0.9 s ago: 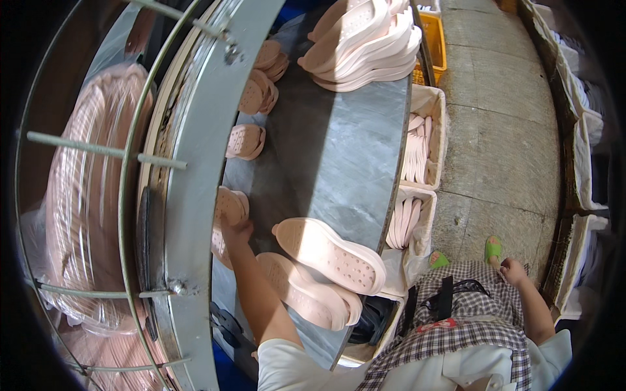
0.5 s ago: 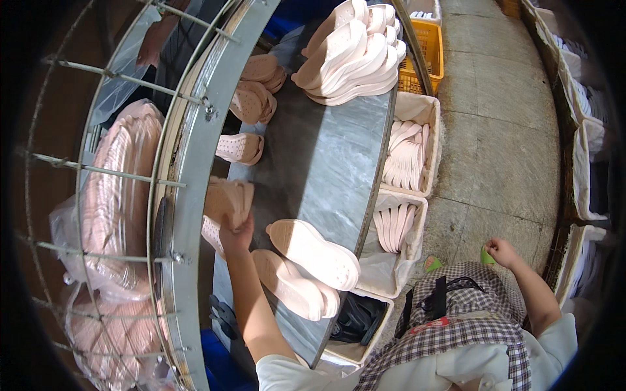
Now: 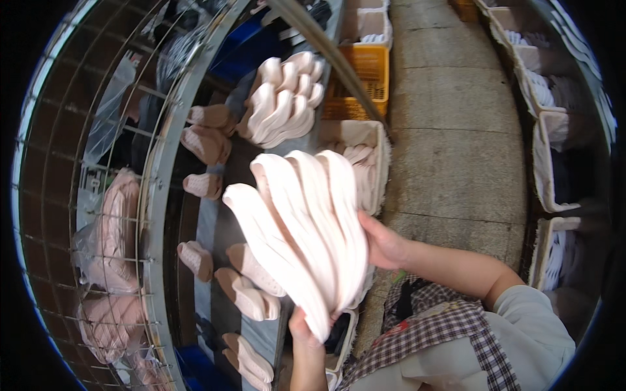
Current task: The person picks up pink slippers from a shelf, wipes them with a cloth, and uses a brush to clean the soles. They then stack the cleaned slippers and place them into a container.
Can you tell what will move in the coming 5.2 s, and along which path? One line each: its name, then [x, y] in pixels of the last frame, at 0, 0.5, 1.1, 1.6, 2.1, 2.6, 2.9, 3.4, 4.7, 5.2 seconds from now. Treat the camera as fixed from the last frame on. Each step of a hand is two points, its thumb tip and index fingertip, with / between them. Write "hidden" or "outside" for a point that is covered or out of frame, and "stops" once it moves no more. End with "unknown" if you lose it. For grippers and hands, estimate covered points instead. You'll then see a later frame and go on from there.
stack of pale pink slipper soles: [303, 235] [366, 225] [384, 246] [404, 260] [407, 260] [406, 262] [408, 257] [389, 251] [369, 242] [371, 238]
left hand: [301, 301]/[313, 281] [334, 258]/[337, 231] [364, 245]/[372, 230] [386, 245]/[399, 241] [378, 246]/[397, 243] [376, 248]/[394, 245] [381, 244]/[396, 241] [369, 259]/[377, 237] [344, 240]/[358, 218] [336, 249]/[353, 227]
right hand: [351, 225]/[346, 211] [420, 247]/[408, 207] [425, 233]/[409, 224] [433, 230]/[408, 255] [434, 235]/[410, 257] [434, 237]/[410, 259] [435, 238]/[411, 258] [431, 247]/[423, 223] [431, 293]/[433, 210] [433, 288]/[432, 207]

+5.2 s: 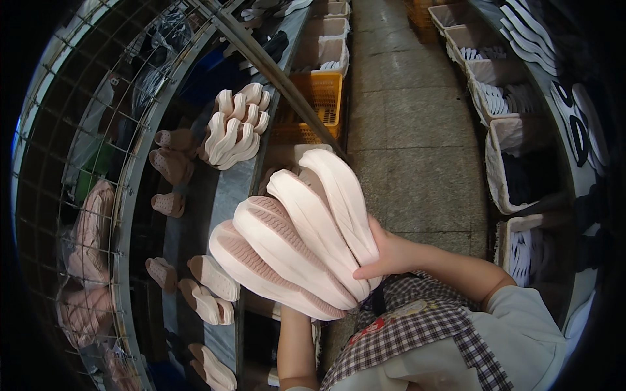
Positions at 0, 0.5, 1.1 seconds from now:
stack of pale pink slipper soles: [301, 238] [323, 261] [341, 260]
left hand: [275, 250]/[291, 232] [320, 263]/[336, 253] [300, 266]/[317, 252]
right hand: [355, 278]/[355, 209] [358, 244]/[335, 189] [365, 225]/[345, 212]

